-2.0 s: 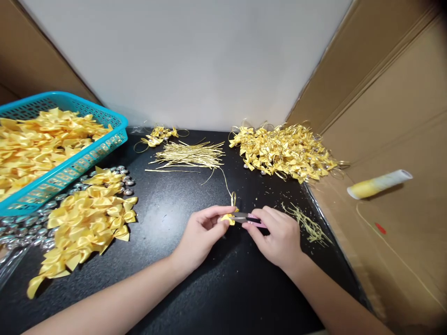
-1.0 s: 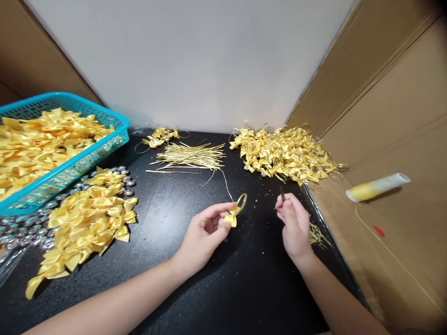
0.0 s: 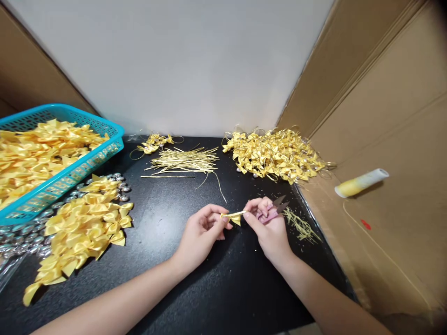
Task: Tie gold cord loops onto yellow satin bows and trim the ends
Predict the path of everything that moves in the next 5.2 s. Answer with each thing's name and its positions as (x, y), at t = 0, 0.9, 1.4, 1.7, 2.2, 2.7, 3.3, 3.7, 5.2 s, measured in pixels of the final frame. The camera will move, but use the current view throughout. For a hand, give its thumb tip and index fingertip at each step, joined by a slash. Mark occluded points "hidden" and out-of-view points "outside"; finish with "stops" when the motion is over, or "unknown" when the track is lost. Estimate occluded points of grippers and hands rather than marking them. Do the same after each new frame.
pink thread snips: (272, 210) (276, 196) (261, 109) (293, 123) (343, 144) (346, 227) (351, 240) stops
yellow satin bow with gold loop: (233, 217) (252, 218) hidden hidden hidden hidden hidden hidden hidden
gold cord piece: (219, 183) (219, 183) (219, 183) (219, 183) (219, 183) (219, 183) hidden hidden (216, 195)
left hand: (230, 217)/(229, 215) (226, 214)/(225, 211) (226, 216)/(226, 216) (226, 216)/(227, 216) (227, 217)/(226, 214) (225, 227)/(226, 230) (224, 238)/(229, 241) (224, 238)/(229, 241) (217, 207)/(218, 216)
right hand: (246, 211)/(263, 218) (250, 201)/(266, 206) (244, 113)/(244, 114) unknown

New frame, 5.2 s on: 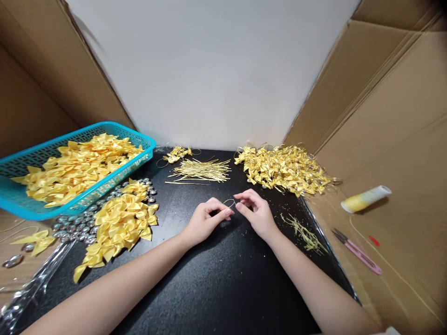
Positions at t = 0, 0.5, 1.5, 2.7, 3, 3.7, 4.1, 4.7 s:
gold cord piece: (230, 201) (227, 200) (228, 206) (224, 213) (226, 213) (227, 211) stops
left hand: (231, 211)/(231, 220) (225, 204)/(226, 216) (226, 205)/(227, 216) (225, 210)/(226, 217) (225, 211)/(223, 220) (229, 213)/(225, 224) stops
right hand: (236, 204)/(234, 200) (234, 207)/(233, 214) (237, 205)/(236, 210) (226, 214)/(230, 217) (227, 212)/(231, 215) (229, 208)/(230, 214) (230, 208)/(229, 213) (232, 211)/(233, 214)

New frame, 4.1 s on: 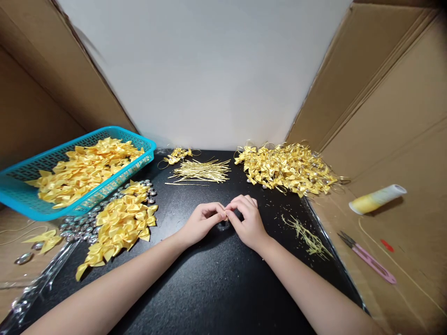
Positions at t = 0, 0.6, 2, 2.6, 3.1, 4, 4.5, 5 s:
left hand: (229, 214)/(224, 225) (226, 212)/(223, 222) (226, 210)/(226, 217) (224, 210)/(224, 218) (231, 212)/(233, 207) (230, 210)/(224, 217) (230, 211)/(225, 217) (230, 213)/(228, 220)
right hand: (227, 209)/(226, 215) (229, 213)/(229, 215) (223, 216)/(225, 205) (230, 208)/(233, 203) (229, 210)/(230, 205) stops

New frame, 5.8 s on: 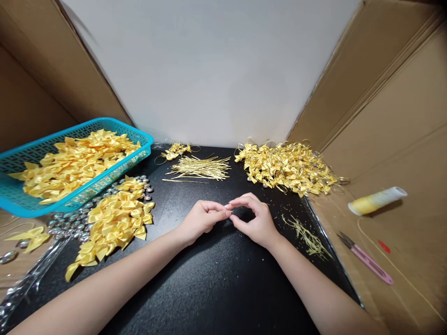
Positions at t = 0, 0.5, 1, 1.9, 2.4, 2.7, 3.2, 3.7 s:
pink thread snips: (365, 258) (365, 258) (365, 258) (365, 258) (370, 255) (360, 251) (347, 252) (342, 251)
gold cord piece: (231, 211) (230, 211) (232, 214) (233, 211) (257, 223) (291, 220) (307, 230) (308, 231)
left hand: (232, 212)/(229, 218) (231, 211)/(225, 217) (232, 213)/(225, 219) (232, 213)/(227, 218) (258, 224)/(248, 233) (295, 218)/(284, 225) (312, 228)/(299, 236) (315, 230)/(302, 238)
right hand: (233, 216)/(230, 206) (235, 212)/(233, 205) (240, 215)/(237, 206) (316, 216)/(316, 217) (354, 252)/(355, 252) (344, 247)/(334, 244) (323, 241)/(310, 251) (322, 240)/(309, 250)

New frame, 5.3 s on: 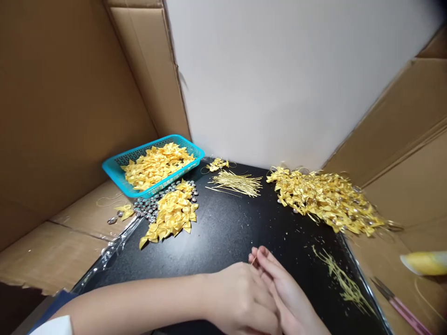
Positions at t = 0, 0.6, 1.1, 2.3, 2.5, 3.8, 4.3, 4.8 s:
gold cord piece: hidden (277, 253) (282, 253) (268, 247) (266, 250) (269, 257) (263, 256) (261, 254)
yellow satin bow: hidden hidden (183, 191) (209, 185) (232, 201) (259, 237) (259, 238) (261, 241)
yellow satin bow: hidden hidden (196, 190) (212, 200) stops
left hand: outside (190, 204)/(184, 200) (200, 192)/(196, 197) (210, 187)/(205, 191) (233, 202)/(227, 207) (258, 240)/(253, 243) stops
right hand: (258, 253)/(260, 250) (298, 238)/(298, 237) (300, 233)/(299, 237) (271, 236)/(272, 253) (265, 239)/(269, 257) (267, 240)/(265, 256) (262, 246)/(266, 266) (261, 248)/(265, 265)

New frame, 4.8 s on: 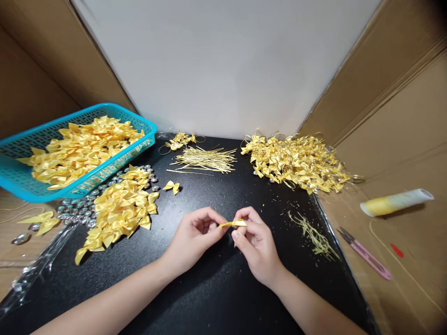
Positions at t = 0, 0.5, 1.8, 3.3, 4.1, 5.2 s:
yellow satin bow: (233, 224) (229, 238) (228, 230) (227, 232) (224, 229) (228, 232)
left hand: (230, 228)/(224, 230) (230, 237)/(226, 235) (223, 235)/(230, 223) (224, 238)/(230, 225) (223, 235)/(228, 224) (227, 239)/(230, 227)
right hand: (234, 232)/(239, 249) (233, 242)/(225, 253) (233, 234)/(232, 246) (230, 235)/(229, 247) stops

